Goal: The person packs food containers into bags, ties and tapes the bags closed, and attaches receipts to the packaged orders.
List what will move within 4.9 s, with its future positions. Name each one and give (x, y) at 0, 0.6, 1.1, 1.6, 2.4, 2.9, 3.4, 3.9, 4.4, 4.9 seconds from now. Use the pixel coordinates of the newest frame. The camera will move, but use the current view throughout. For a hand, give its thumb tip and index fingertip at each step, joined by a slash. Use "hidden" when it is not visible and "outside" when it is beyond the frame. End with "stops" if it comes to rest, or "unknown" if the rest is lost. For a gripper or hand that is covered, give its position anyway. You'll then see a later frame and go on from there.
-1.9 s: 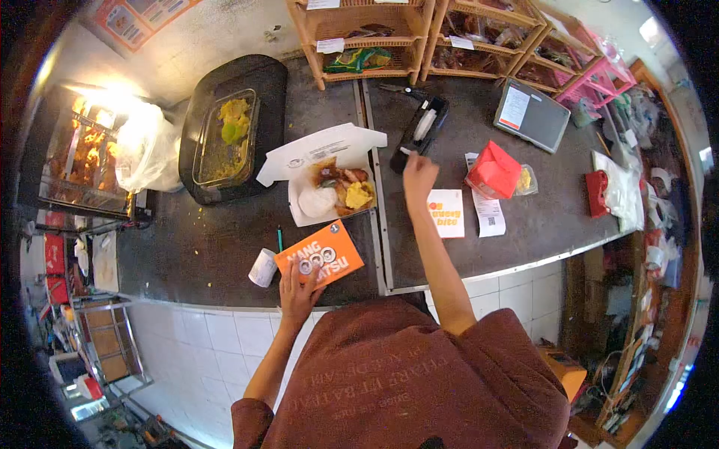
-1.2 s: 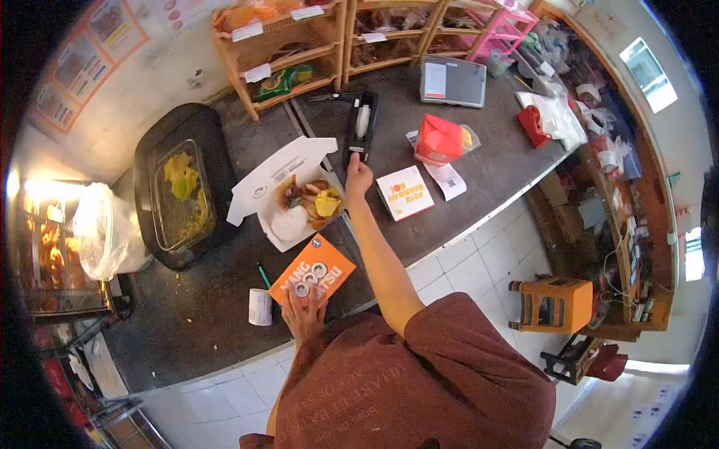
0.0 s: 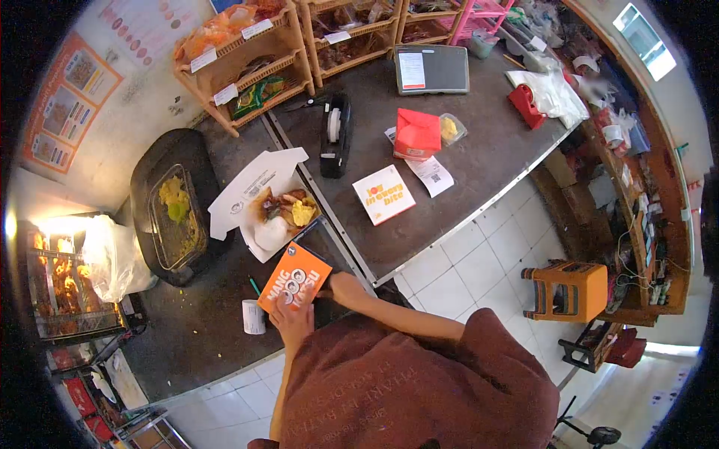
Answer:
orange Mang Katsu box: (294, 282) (319, 255) stops
orange Mang Katsu box with rice and chicken: (280, 218) (274, 215) (285, 283) (286, 289) stops
left hand: (310, 307)/(306, 289) (249, 242)/(250, 250) (259, 323)/(252, 321) (272, 323)/(263, 320) (292, 331)/(252, 312) (307, 329)/(274, 311) (302, 321)/(284, 304) (299, 320)/(283, 304) unknown
right hand: (322, 288)/(334, 287) (309, 206)/(316, 207) (320, 259)/(322, 247) (313, 277)/(315, 260) (322, 286)/(296, 266) (320, 294)/(293, 288) (298, 214)/(298, 200) (324, 134)/(336, 152) (326, 150)/(322, 169) (323, 181)/(323, 197)

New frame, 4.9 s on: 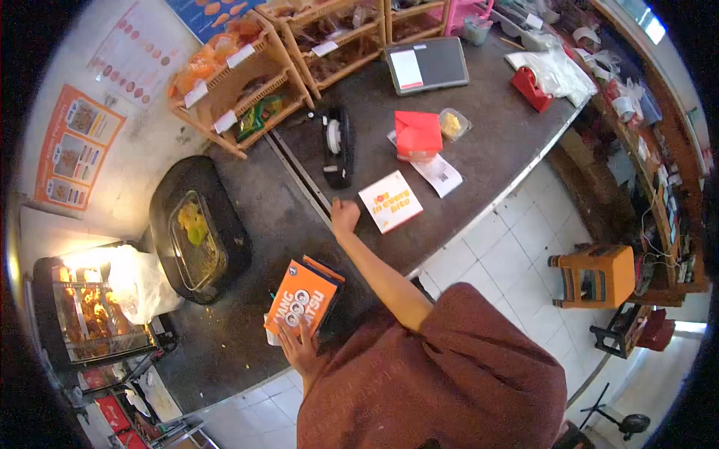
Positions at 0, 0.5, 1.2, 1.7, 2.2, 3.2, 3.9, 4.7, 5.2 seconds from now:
orange Mang Katsu box with rice and chicken: (300, 304) (301, 297) (294, 303) (300, 296) (283, 277) hidden hidden hidden hidden
curled paper receipt: (271, 330) (271, 330) (271, 330) (244, 351) (311, 314) hidden hidden hidden hidden
red tote bag: hidden hidden hidden hidden hidden (571, 47) (568, 50) (590, 15) (612, 23)
left hand: (315, 328)/(299, 314) (319, 323)/(296, 310) (259, 341)/(273, 350) (243, 353)/(217, 344) (302, 320)/(274, 311) (538, 110)/(527, 104) (537, 131)/(518, 115) (596, 30)/(584, 7) (584, 39)/(576, 22)
right hand: (330, 193)/(333, 209) (309, 310)/(331, 315) (317, 332)/(289, 304) (313, 314)/(264, 315) (295, 312)/(255, 280) (575, 54)/(575, 55) (575, 56)/(575, 56) (591, 1)/(592, 2) unknown

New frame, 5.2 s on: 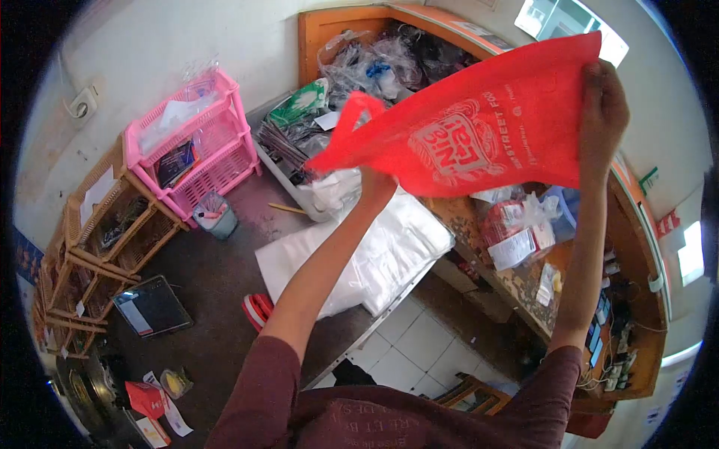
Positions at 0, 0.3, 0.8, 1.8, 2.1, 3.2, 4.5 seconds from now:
red tote bag: (477, 126) (350, 224) (210, 407) (193, 426) (173, 441) (175, 426) outside
red takeaway carton: (146, 400) (146, 400) (146, 400) (146, 400) (146, 400) (143, 398) (194, 433)
left hand: (409, 177)/(394, 140) (246, 309)/(275, 254) (166, 423)/(165, 409) (164, 438)/(172, 432) outside (178, 433)/(178, 430) outside
right hand: (587, 69)/(582, 60) (587, 61)/(569, 60) (244, 337)/(256, 335) (208, 410)/(209, 396) (177, 407)/(171, 396) (149, 415)/(126, 383) outside/(183, 431)

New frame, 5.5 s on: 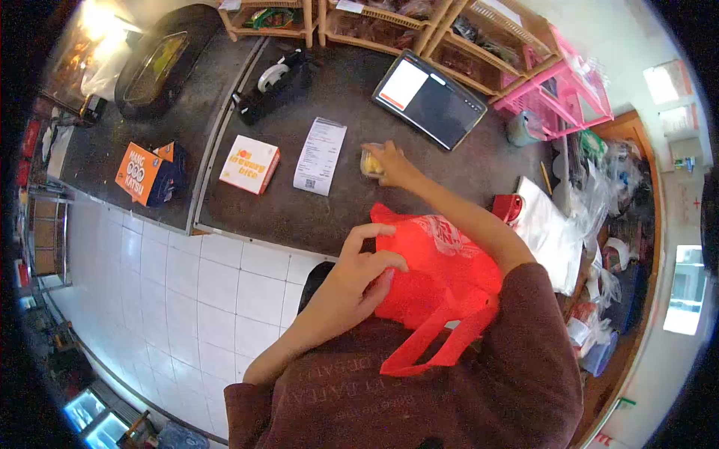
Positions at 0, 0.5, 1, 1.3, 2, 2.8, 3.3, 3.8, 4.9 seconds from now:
red tote bag: (433, 275) (439, 277) (462, 257) (442, 287) (422, 242) (443, 264) (440, 263) (415, 251) (424, 238)
small clear tub of yellow food: (373, 162) (495, 292) hidden hidden hidden hidden hidden hidden hidden
white box with orange lettering: (249, 164) (249, 164) (249, 164) (249, 164) (434, 301) (432, 243) (403, 230) (377, 220) hidden
left hand: (389, 280)/(403, 262) (405, 267)/(431, 228) (426, 277)/(451, 209) (407, 282)/(419, 227) (384, 266)/(394, 213) (392, 267)/(419, 205) (394, 261)/(416, 201) (376, 252)/(397, 196) (401, 247)/(402, 243)
right hand: (383, 187)/(366, 147) (510, 320)/(450, 245) (456, 274)/(455, 251) (300, 209)/(301, 185) (468, 311)/(346, 267) (433, 275)/(438, 236) (379, 231)/(383, 197) (379, 240)/(368, 199) (419, 255)/(419, 241)

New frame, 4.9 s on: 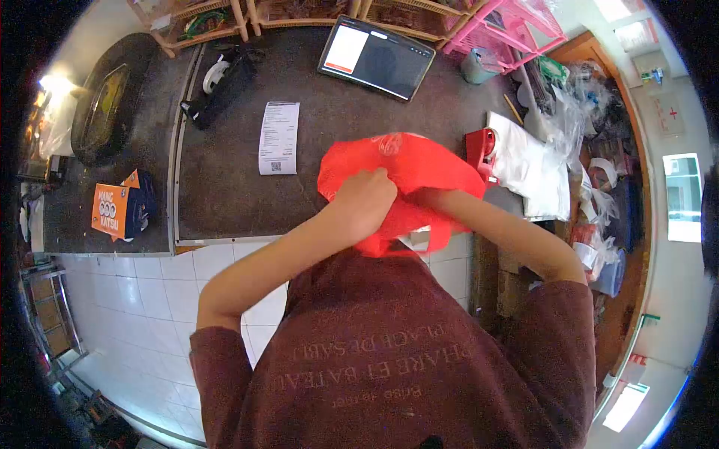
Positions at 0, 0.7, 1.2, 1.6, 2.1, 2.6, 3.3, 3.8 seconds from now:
red tote bag: (401, 185) (402, 200) (398, 201) (398, 201) (407, 194) (405, 180) (411, 189) (405, 184)
left hand: (379, 199)/(379, 195) (342, 170)/(345, 127) (335, 160)/(331, 114) (325, 152)/(330, 101) (350, 250)/(361, 234) (400, 285)/(432, 272) (428, 158)/(430, 151) (397, 162)/(390, 159)
right hand: (401, 205)/(398, 192) (339, 171)/(335, 165) (347, 176)/(345, 171) (359, 189)/(358, 184) (434, 190)/(430, 169) (404, 164)/(401, 161) (431, 216)/(436, 211) (431, 191)/(435, 178)

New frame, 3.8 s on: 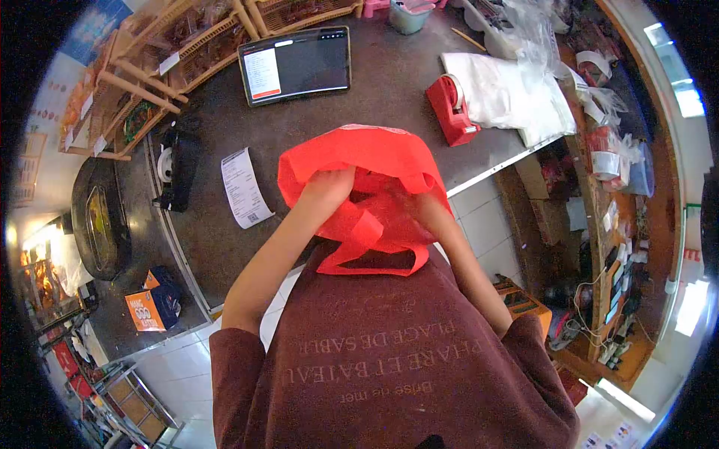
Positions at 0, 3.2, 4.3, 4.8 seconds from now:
red tote bag: (365, 189) (356, 170) (363, 171) (402, 204)
left hand: (348, 170)/(343, 167) (360, 160)/(363, 138) (370, 153)/(385, 142) (458, 236)/(465, 225)
right hand: (394, 185)/(394, 168) (388, 172)/(398, 153) (391, 176)/(387, 167) (514, 113)/(498, 118)

